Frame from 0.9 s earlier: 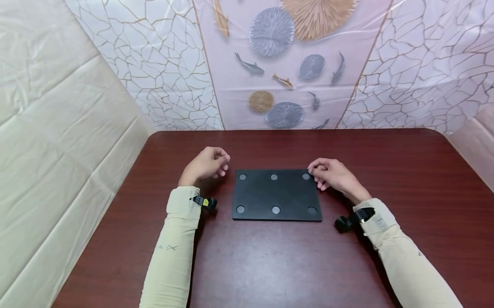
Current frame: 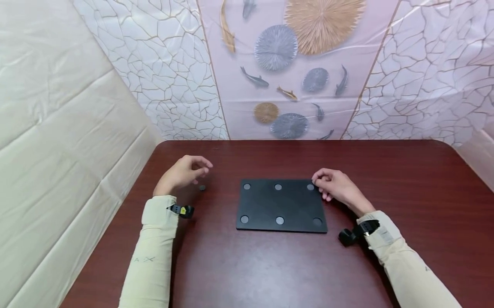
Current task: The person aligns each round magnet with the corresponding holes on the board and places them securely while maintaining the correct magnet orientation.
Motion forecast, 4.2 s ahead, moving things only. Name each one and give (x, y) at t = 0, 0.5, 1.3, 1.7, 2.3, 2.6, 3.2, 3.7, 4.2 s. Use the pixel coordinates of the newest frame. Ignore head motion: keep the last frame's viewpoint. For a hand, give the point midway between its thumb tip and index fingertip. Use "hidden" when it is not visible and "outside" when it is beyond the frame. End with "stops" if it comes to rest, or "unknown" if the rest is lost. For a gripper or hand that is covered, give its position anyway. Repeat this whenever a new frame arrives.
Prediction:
small round gray magnet: (202, 187) (202, 187) (204, 188) (204, 185) (208, 180) (214, 180) (226, 179) (230, 178) (234, 179)
left hand: (215, 170) (207, 184) (209, 190) (210, 187) (215, 181) (221, 181) (232, 182) (236, 180) (240, 181)

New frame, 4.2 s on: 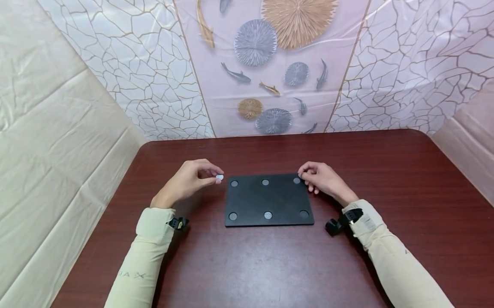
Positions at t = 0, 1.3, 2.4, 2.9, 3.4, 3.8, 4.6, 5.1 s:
small round gray magnet: (219, 177) (234, 180) (264, 195) (273, 196) (285, 201) (292, 204) (301, 209) (304, 210)
left hand: (226, 178) (241, 182) (270, 196) (278, 197) (291, 203) (297, 206) (305, 208) (308, 210)

